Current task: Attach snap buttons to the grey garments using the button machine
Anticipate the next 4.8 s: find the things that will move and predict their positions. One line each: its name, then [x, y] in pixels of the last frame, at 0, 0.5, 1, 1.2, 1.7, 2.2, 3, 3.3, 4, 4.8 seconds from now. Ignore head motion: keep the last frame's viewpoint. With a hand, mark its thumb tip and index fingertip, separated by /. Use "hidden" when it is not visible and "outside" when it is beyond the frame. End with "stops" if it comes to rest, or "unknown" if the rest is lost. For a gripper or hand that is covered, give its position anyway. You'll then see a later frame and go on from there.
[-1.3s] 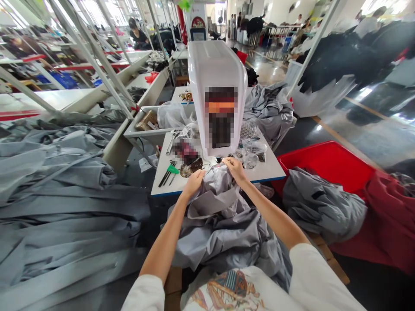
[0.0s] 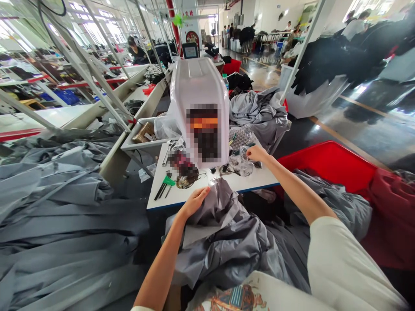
left hand: [210, 188]/[205, 197] [215, 192]/[210, 201] [213, 193]/[218, 197] [214, 194]/[217, 201] [215, 195]/[216, 203] [210, 178]/[204, 189] [210, 177]/[213, 176] [212, 179]/[214, 177] stops
right hand: [250, 156]/[248, 157] [215, 177]/[216, 178] [215, 177]/[214, 177] [215, 178]/[214, 178] [219, 177]/[212, 180] [221, 179]/[226, 184] [219, 176]/[222, 179] [221, 178]/[224, 180] [246, 172]/[243, 173] [248, 173]/[245, 173]

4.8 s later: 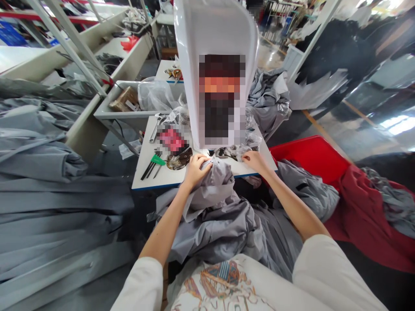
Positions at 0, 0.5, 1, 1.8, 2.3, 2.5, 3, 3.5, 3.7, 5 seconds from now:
grey garment: [219, 218] [223, 214] [224, 205] [218, 217] [212, 217] stops
right hand: [245, 159]/[242, 159] [244, 158]/[241, 160] [245, 158]/[240, 159] [238, 157]/[235, 157] [212, 160]/[209, 161] [212, 160]/[208, 162] [214, 160]/[211, 159] [210, 161]/[210, 160] [216, 156]/[217, 153] [235, 146]/[233, 145]

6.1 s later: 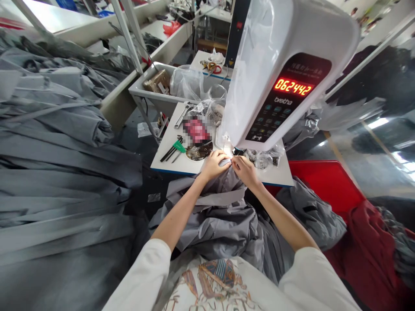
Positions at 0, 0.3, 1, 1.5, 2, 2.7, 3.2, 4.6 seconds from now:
grey garment: [219, 216] [219, 216] [219, 217] [219, 220] [220, 220] [222, 222] [223, 223] [245, 253]
left hand: [230, 163]/[230, 159] [230, 163]/[230, 160] [230, 164]/[230, 159] [230, 164]/[230, 160] [230, 165]/[230, 160] [230, 165]/[230, 160] [223, 163]/[215, 168] [174, 215]/[169, 221]
right hand: [234, 162]/[231, 164] [234, 168]/[229, 167] [233, 160]/[232, 159] [236, 159]/[237, 165] [237, 161]/[237, 166] [242, 164]/[244, 173] [247, 160]/[243, 163] [308, 270]/[297, 270]

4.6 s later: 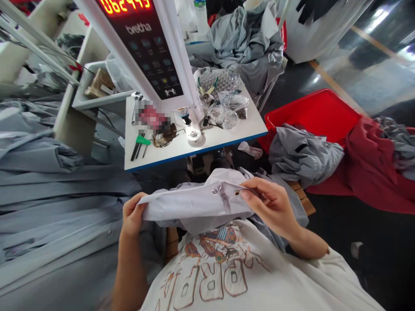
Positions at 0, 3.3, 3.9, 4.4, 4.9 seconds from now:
grey garment: [211, 203] [196, 200] [194, 196] [224, 197] [234, 200]
left hand: [147, 198]/[149, 205] [96, 227]/[126, 226] unknown
right hand: [241, 192]/[237, 196] [223, 185]/[221, 191] [225, 185]/[225, 191] unknown

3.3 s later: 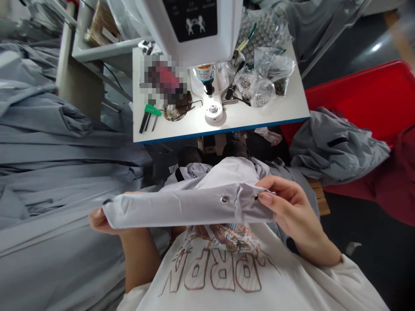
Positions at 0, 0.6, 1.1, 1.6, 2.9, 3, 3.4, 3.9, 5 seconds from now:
grey garment: [214, 197] [213, 196] [241, 191] [255, 199] [234, 205] [246, 204] [259, 201] [236, 248] [209, 245]

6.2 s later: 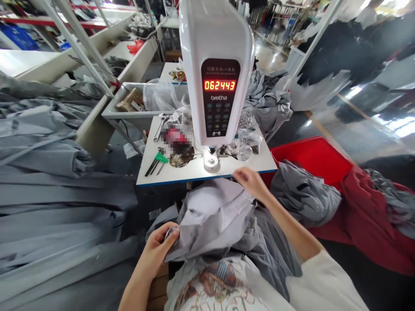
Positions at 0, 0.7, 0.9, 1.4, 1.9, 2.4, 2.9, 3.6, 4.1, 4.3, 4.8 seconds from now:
grey garment: [220, 225] [212, 219] [213, 219] [210, 224] [209, 224] [209, 226] [205, 224] [214, 215] stops
small metal snap button: hidden hidden hidden hidden [229, 146] [210, 159] [203, 160] hidden hidden hidden hidden
left hand: [180, 228]/[178, 233] [194, 227]/[193, 232] [195, 227]/[195, 234] [194, 232]/[193, 238] [192, 233]/[192, 240] [187, 236]/[187, 244] [193, 232]/[198, 238] [209, 163]/[205, 170] [206, 156]/[204, 161] [206, 158]/[203, 162] [207, 158]/[206, 155]
right hand: [235, 173]/[233, 176] [249, 142]/[247, 142] [248, 143]/[247, 142] [250, 141]/[247, 141] [231, 146]/[231, 145] [210, 158]/[211, 158] [213, 171]/[208, 172] [212, 161]/[214, 164] [213, 155]/[213, 157] stops

